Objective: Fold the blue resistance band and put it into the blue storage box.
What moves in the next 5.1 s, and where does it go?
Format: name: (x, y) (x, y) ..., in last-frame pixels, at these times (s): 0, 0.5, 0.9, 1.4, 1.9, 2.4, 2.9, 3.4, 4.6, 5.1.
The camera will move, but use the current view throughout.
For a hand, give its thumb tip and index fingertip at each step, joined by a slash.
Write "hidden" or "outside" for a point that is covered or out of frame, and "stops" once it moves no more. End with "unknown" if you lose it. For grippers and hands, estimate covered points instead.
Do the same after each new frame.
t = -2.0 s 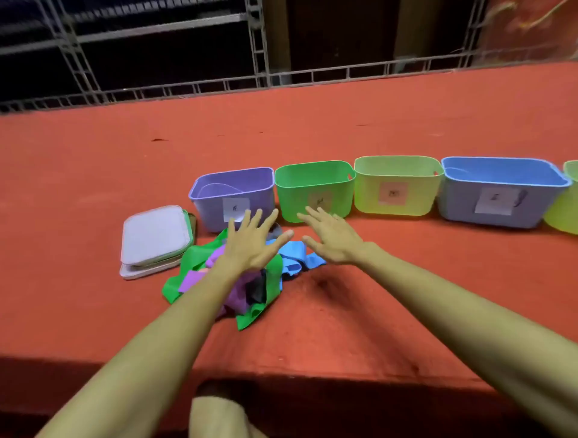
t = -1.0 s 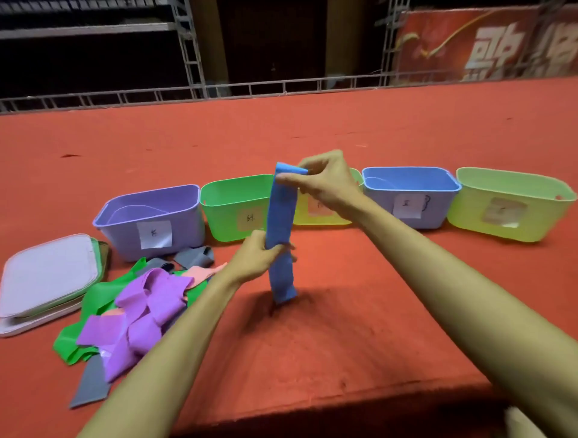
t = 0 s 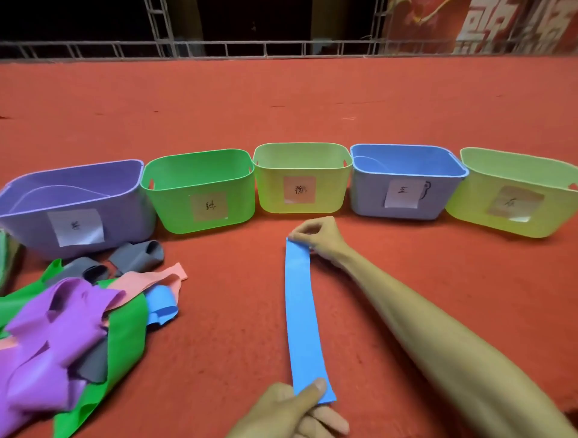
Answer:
blue resistance band: (303, 321) (299, 325) (300, 328) stops
left hand: (329, 375)/(344, 424) (283, 239)/(284, 240) (291, 244)/(292, 244) (289, 244)/(290, 244) (290, 249)/(292, 245) (291, 251)/(291, 249) (291, 252)/(291, 249) (291, 255)/(292, 249) (292, 254)/(293, 253) (293, 256)/(292, 255)
right hand: (292, 240)/(294, 241) (305, 237)/(304, 240) (303, 246)/(302, 244) (298, 245)/(297, 245) (299, 247)/(297, 249) (298, 251)/(297, 250) (298, 253)/(300, 254) stops

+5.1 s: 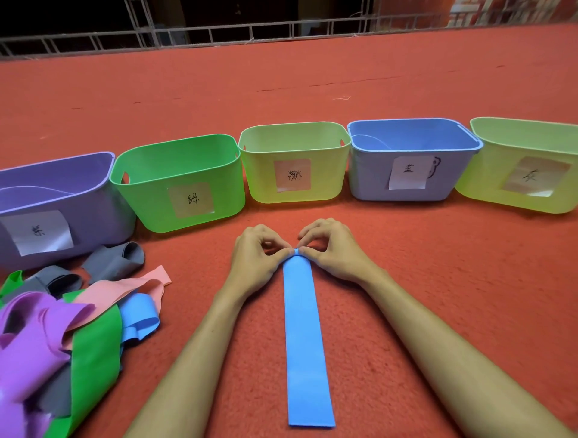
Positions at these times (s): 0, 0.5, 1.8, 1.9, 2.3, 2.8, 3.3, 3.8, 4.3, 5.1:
blue resistance band: (304, 336) (304, 333) (303, 325) (303, 325) (304, 327) (305, 329) (303, 314) (304, 314) (304, 312) (303, 307)

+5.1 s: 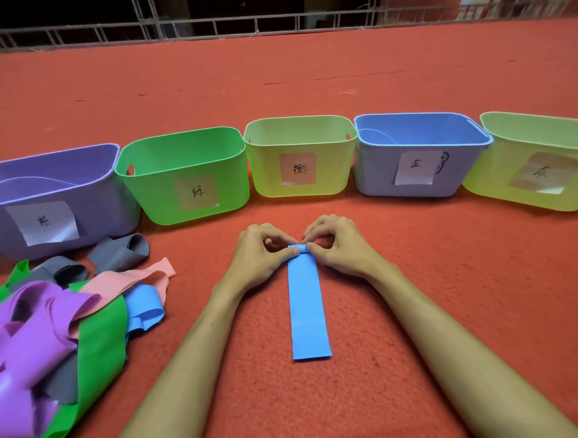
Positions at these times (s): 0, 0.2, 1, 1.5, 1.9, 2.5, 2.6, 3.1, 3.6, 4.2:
blue resistance band: (307, 302) (306, 299) (307, 302) (306, 305) (307, 300) (302, 291) (302, 291) (303, 293) (297, 279) (296, 279)
left hand: (299, 250)/(299, 244) (296, 250)/(296, 240) (296, 260)/(296, 247) (302, 262)/(299, 257) (298, 263)/(296, 257) (291, 248)/(293, 249) (290, 251)/(293, 252) (292, 262)/(294, 256) (288, 255)/(294, 246) (287, 252)/(291, 249)
right hand: (311, 247)/(306, 247) (310, 245)/(304, 245) (312, 253)/(308, 250) (307, 259)/(307, 255) (311, 251)/(307, 255) (310, 253)/(306, 250) (308, 254)/(306, 250) (310, 242)/(309, 253) (308, 244)/(304, 244) (304, 252)/(305, 247)

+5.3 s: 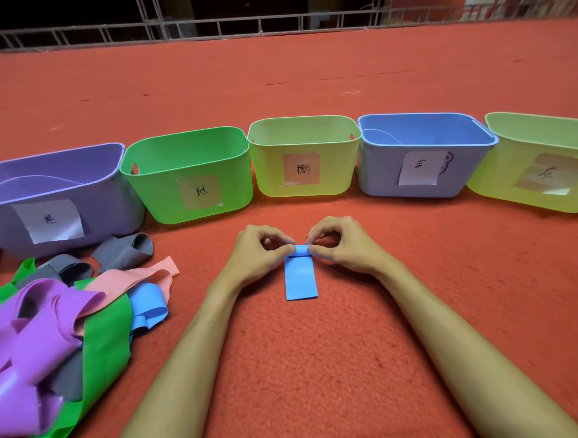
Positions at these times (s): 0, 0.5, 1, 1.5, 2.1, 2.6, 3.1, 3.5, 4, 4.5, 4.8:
left hand: (295, 248)/(296, 244) (293, 260)/(295, 252) (298, 255)/(299, 254) (301, 260)/(305, 248) (303, 256)/(305, 251) (299, 257)/(302, 247) (297, 254)/(300, 250) (297, 266)/(296, 258) (299, 257)/(295, 259) (300, 267)/(292, 260) (303, 282)/(301, 267)
right hand: (310, 249)/(309, 245) (310, 247)/(310, 247) (310, 254)/(309, 251) (311, 246)/(311, 250) (306, 255)/(310, 250) (308, 251)/(310, 250) (304, 257)/(309, 252) (306, 258)/(312, 257) (303, 266)/(309, 260) (302, 266)/(307, 263) (302, 280)/(304, 269)

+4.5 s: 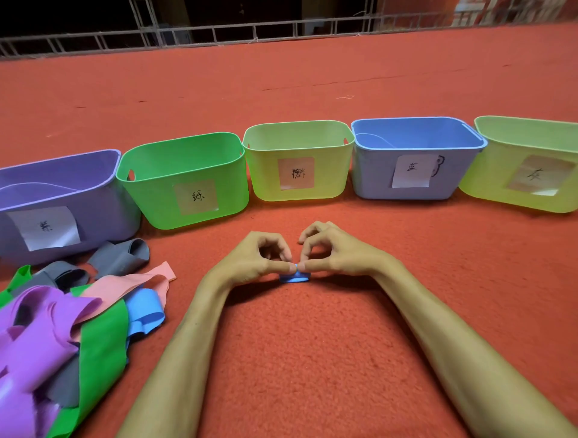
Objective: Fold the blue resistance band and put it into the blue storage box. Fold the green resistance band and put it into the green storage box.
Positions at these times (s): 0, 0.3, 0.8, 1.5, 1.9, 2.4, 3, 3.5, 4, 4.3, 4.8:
blue resistance band: (294, 275) (294, 274) (309, 264) (308, 266) (334, 238) (394, 115) (383, 154) (381, 159) hidden hidden hidden
left hand: (294, 270)/(287, 263) (297, 285)/(296, 270) (318, 276)/(310, 261) (318, 279)/(308, 270) (340, 255)/(336, 238) (391, 121)/(387, 116) (376, 149)/(375, 143) (371, 155)/(373, 151) (331, 125)/(334, 120) (184, 243)/(185, 235) (106, 285)/(113, 281)
right hand: (297, 269)/(301, 266) (297, 283)/(299, 271) (316, 275)/(313, 256) (312, 276)/(310, 261) (335, 247)/(336, 231) (393, 118)/(396, 113) (387, 157)/(385, 152) (392, 166)/(391, 157) (381, 110)/(381, 102) (223, 247)/(221, 239) (131, 298)/(132, 290)

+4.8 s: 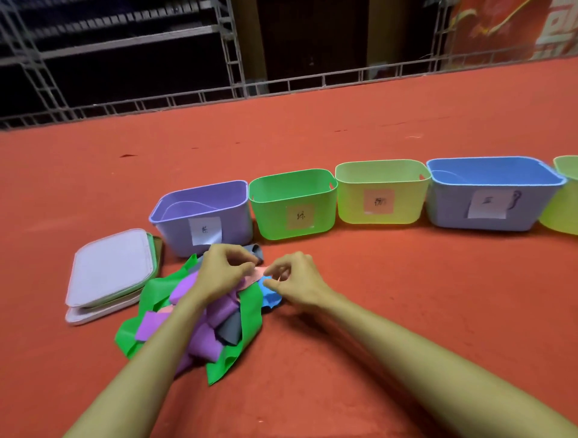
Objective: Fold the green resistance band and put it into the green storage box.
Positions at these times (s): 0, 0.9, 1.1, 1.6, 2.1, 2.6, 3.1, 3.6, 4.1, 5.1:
green resistance band: (249, 321) (310, 215) (338, 217) (375, 207) (394, 240) (409, 232) (417, 258) (418, 211) (390, 275) (390, 302)
pink resistance band: (254, 275) (285, 248) (330, 267) (368, 299) (323, 287) (280, 275) stops
left hand: (248, 271)/(256, 268) (228, 283)/(241, 259) (312, 249)/(304, 218) (378, 307)/(357, 280) (306, 266)/(306, 236) (383, 240)/(379, 232) (401, 203)/(410, 218) (417, 242)/(416, 225) (402, 327)/(408, 334) (412, 355)/(396, 345)
right hand: (266, 281)/(266, 276) (305, 193)/(300, 188) (320, 188)/(317, 185) (377, 181)/(378, 182) (392, 220)/(390, 222) (428, 226)/(430, 226) (397, 226)/(397, 214) (438, 136)/(438, 145) (400, 205)/(402, 207) (380, 241)/(382, 242)

